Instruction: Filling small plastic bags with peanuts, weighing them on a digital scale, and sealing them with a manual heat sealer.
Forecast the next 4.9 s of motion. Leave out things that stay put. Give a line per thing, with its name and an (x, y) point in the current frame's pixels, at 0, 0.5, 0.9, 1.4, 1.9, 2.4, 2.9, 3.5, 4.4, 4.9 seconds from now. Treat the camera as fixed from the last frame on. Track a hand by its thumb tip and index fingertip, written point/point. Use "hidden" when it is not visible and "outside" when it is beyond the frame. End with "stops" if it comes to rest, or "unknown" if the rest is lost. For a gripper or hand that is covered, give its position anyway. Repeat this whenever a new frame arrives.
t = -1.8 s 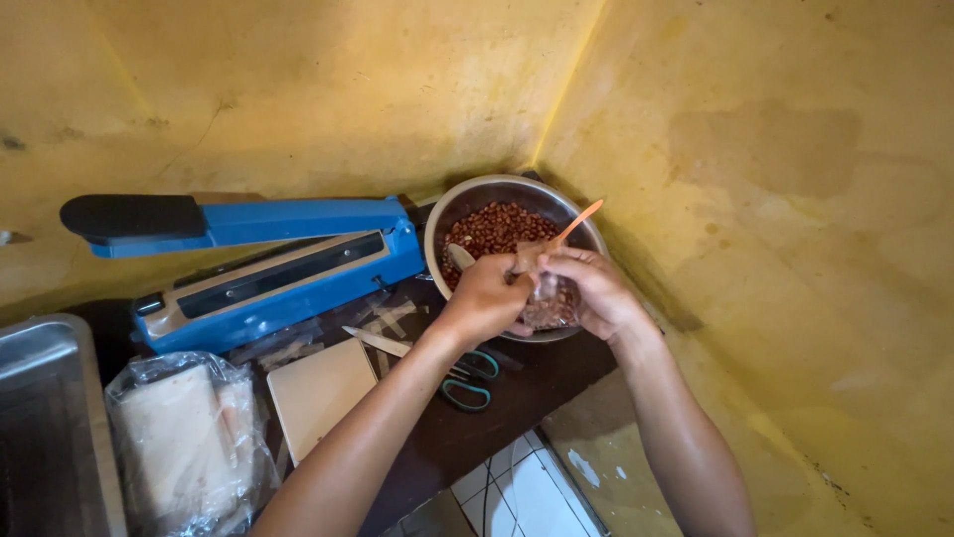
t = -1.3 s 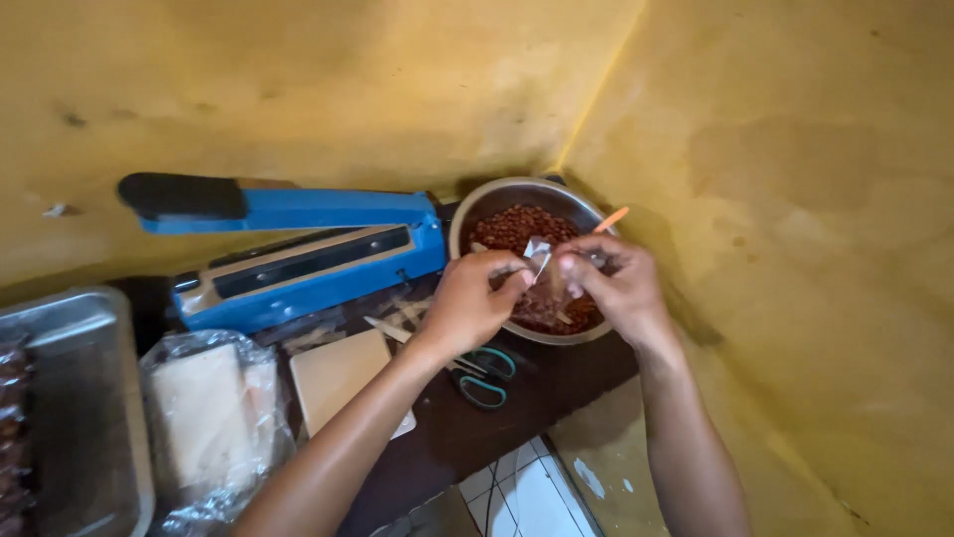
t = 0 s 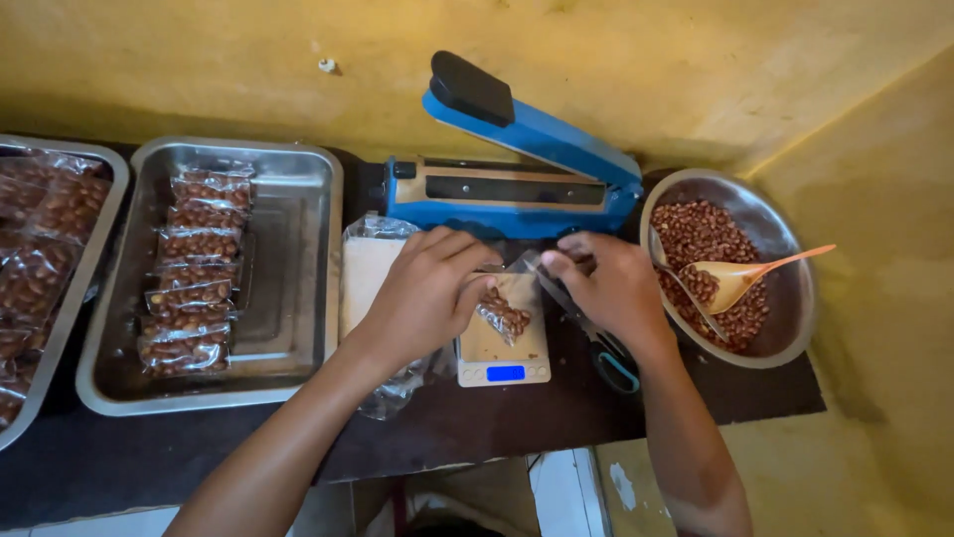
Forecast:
small clear plastic bag of peanuts: (504, 309) (509, 308) (509, 312) (515, 305) (508, 314) (508, 314) (508, 314) (508, 314) (511, 313) (507, 278)
left hand: (493, 283)/(496, 268) (488, 282)/(500, 266) (494, 285)/(503, 269) (502, 327)/(518, 250) (495, 294)/(504, 261) (495, 291)/(504, 265) (495, 292)/(504, 268) (495, 293)/(502, 268) (487, 291)/(504, 258) (506, 317)/(515, 235)
right hand: (550, 259)/(561, 247) (547, 244)/(546, 242) (544, 281)/(537, 252) (553, 275)/(546, 242) (567, 244)/(552, 245) (572, 246)/(554, 247) (563, 247)/(555, 243) (560, 252)/(564, 278) (539, 277)/(539, 276) (520, 295)/(529, 221)

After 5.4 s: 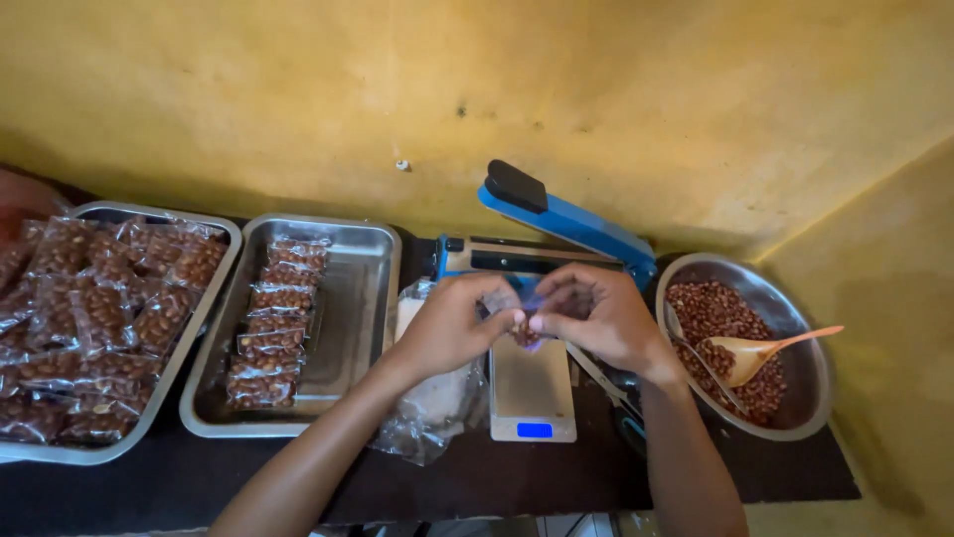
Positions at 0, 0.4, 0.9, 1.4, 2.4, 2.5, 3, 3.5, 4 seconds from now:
small clear plastic bag of peanuts: (526, 325) (553, 345) (521, 330) (521, 339) (514, 331) (515, 318) (511, 310) stops
left hand: (520, 314)/(516, 315) (482, 285)/(477, 269) (537, 348)/(524, 281) (528, 342)/(523, 296) (507, 318)/(511, 310) (497, 308)/(500, 303) (494, 302)/(498, 303) (514, 311)/(512, 310) (505, 313)/(510, 306)
right hand: (537, 322)/(533, 293) (536, 331)/(536, 336) (538, 330)/(536, 332) (531, 337)/(529, 332) (531, 330)/(532, 295) (514, 336)/(516, 303) (517, 310)/(518, 306) (515, 321)/(515, 312) (526, 315)/(527, 313)

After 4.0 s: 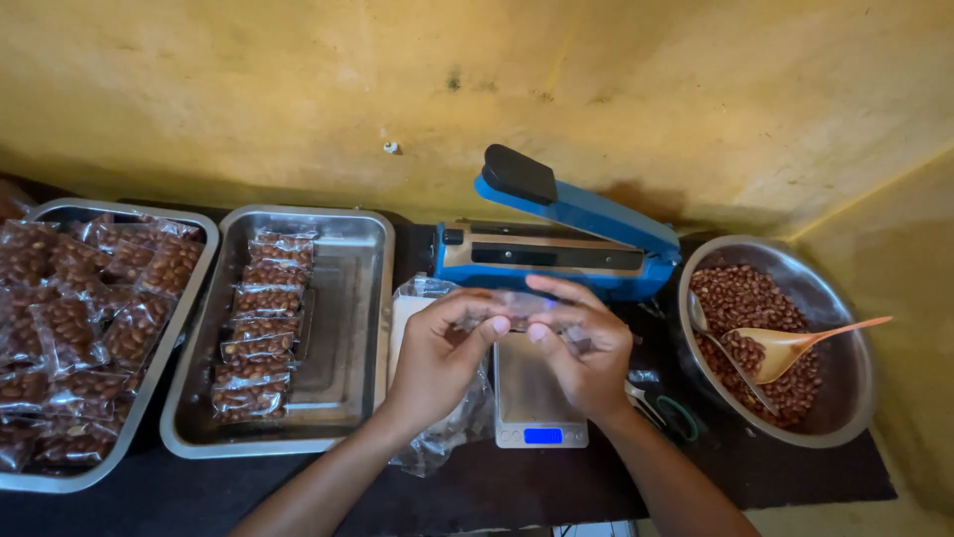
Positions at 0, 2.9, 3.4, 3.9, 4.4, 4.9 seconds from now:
left hand: (506, 319)/(512, 310) (493, 303)/(489, 289) (491, 305)/(488, 292) (491, 308)/(489, 296) (501, 311)/(501, 298) (504, 314)/(509, 300)

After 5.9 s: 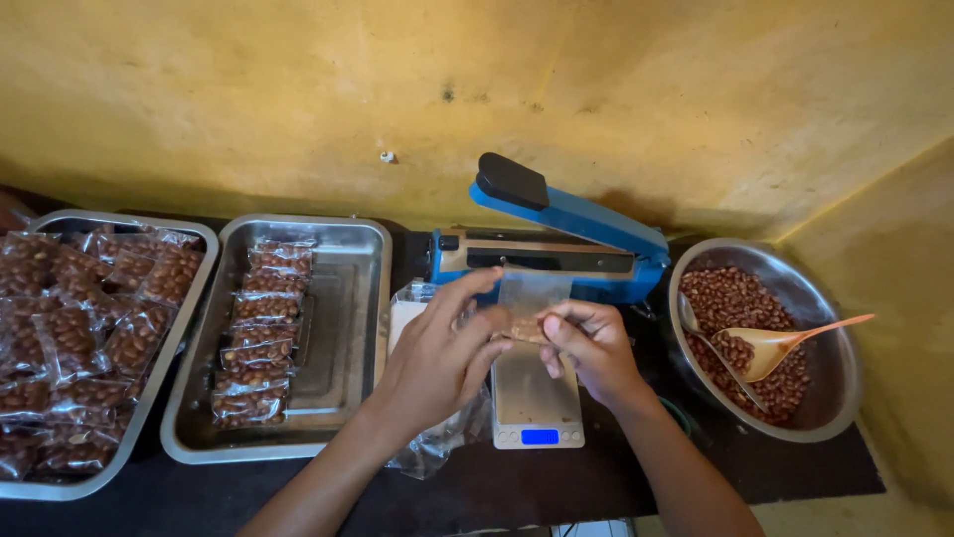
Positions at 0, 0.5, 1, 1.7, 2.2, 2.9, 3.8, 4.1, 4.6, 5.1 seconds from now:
small clear plastic bag of peanuts: (528, 322) (517, 319) (514, 326) (511, 326) (518, 312) (502, 278) (509, 261) stops
blue heat sealer with black-tipped lever: (568, 213) (568, 213) (568, 213) (568, 213) (568, 213) (568, 213) (568, 213) (566, 218) (550, 232) (549, 231)
left hand: (508, 340)/(504, 319) (492, 319)/(498, 325) (489, 319)/(491, 323) (484, 313)/(482, 320) (503, 323)/(488, 309) (476, 295)/(476, 285) (487, 276)/(485, 260) (488, 274)/(485, 257) (488, 270)/(486, 255) (487, 266)/(485, 252)
right hand: (547, 319)/(532, 327) (571, 305)/(542, 299) (537, 327)/(535, 320) (538, 312)/(539, 331) (558, 303)/(553, 311) (526, 291)/(529, 277) (557, 260)/(560, 248) (575, 213)/(559, 188) (550, 231)/(538, 208) (546, 235)/(537, 211)

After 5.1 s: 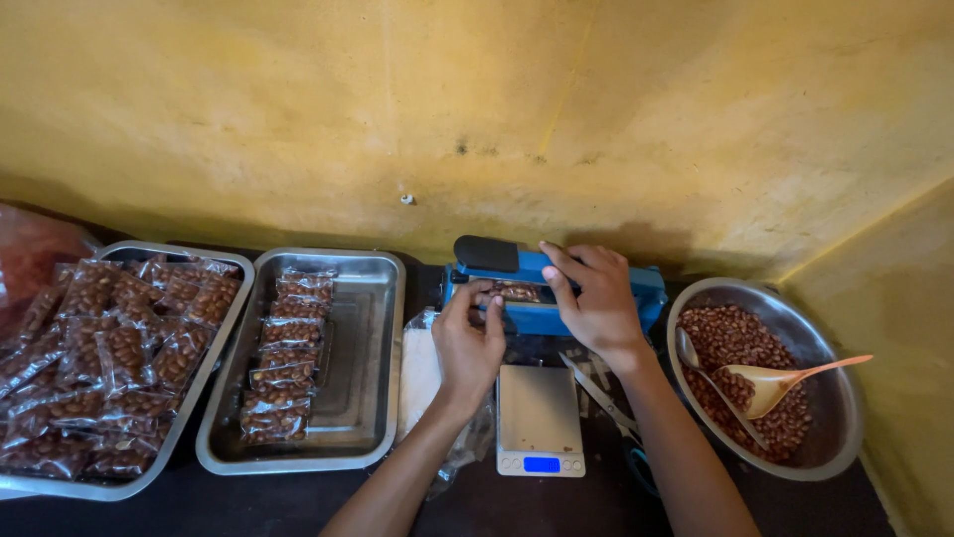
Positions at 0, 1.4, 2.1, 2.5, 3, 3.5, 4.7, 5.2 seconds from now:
blue heat sealer with black-tipped lever: (552, 267) (546, 268) (544, 268) (544, 270) (547, 270) (545, 270) (547, 267) (570, 254)
left hand: (495, 298)/(493, 285) (485, 211)/(478, 224) (477, 228)/(477, 232) (473, 229)/(479, 234) (471, 225)/(477, 232) (470, 226)/(477, 234) (478, 222)/(469, 209) (466, 229)/(458, 232)
right hand: (548, 271)/(540, 249) (533, 285)/(539, 246) (543, 294)/(543, 255) (533, 301)/(542, 256) (537, 301)/(546, 267) (522, 298)/(521, 289) (525, 291)/(526, 290) (519, 300)/(533, 299)

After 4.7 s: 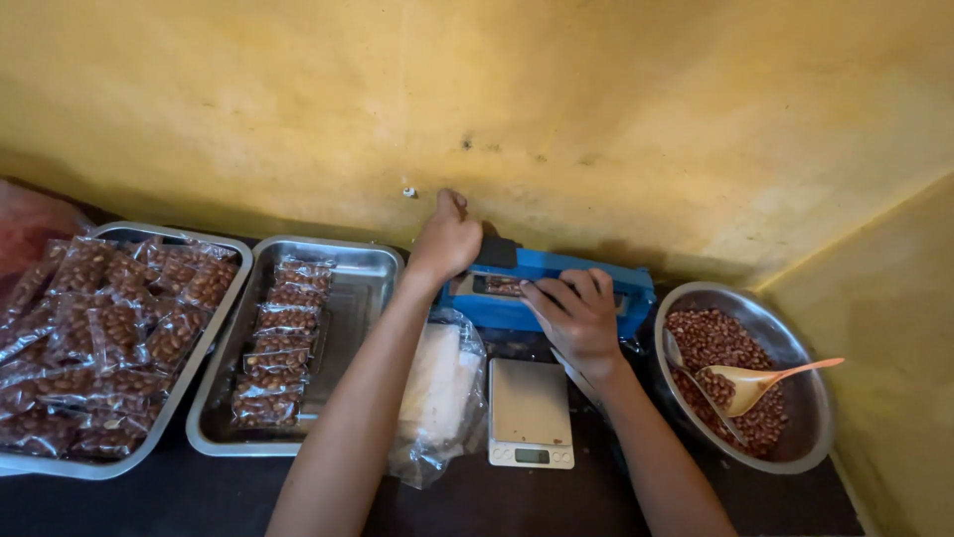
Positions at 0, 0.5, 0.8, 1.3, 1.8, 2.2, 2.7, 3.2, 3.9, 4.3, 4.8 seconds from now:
small clear plastic bag of peanuts: (502, 286) (508, 287) (510, 287) (511, 286) (516, 279) (517, 305) (536, 322) (539, 323) (535, 315) (535, 323) (544, 323)
blue heat sealer with black-tipped lever: (544, 264) (569, 250) stops
left hand: (479, 218)/(469, 206) (471, 220)/(461, 224) (484, 299)/(472, 283) (493, 296)/(487, 286) (498, 291)/(490, 269) (498, 307)/(505, 281) (530, 326)/(542, 316) (520, 320)/(524, 316) (513, 317)/(495, 277) (531, 333)/(502, 275) (532, 333)/(507, 278)
right hand: (523, 286)/(524, 285) (517, 295)/(531, 294) (524, 305)/(545, 304) (535, 297)/(529, 308) (541, 293)/(531, 298) (531, 319)/(528, 318) (552, 325)/(549, 320) (560, 319)/(557, 319) (551, 324)/(547, 317) (543, 329)/(544, 323) (542, 334)/(545, 329)

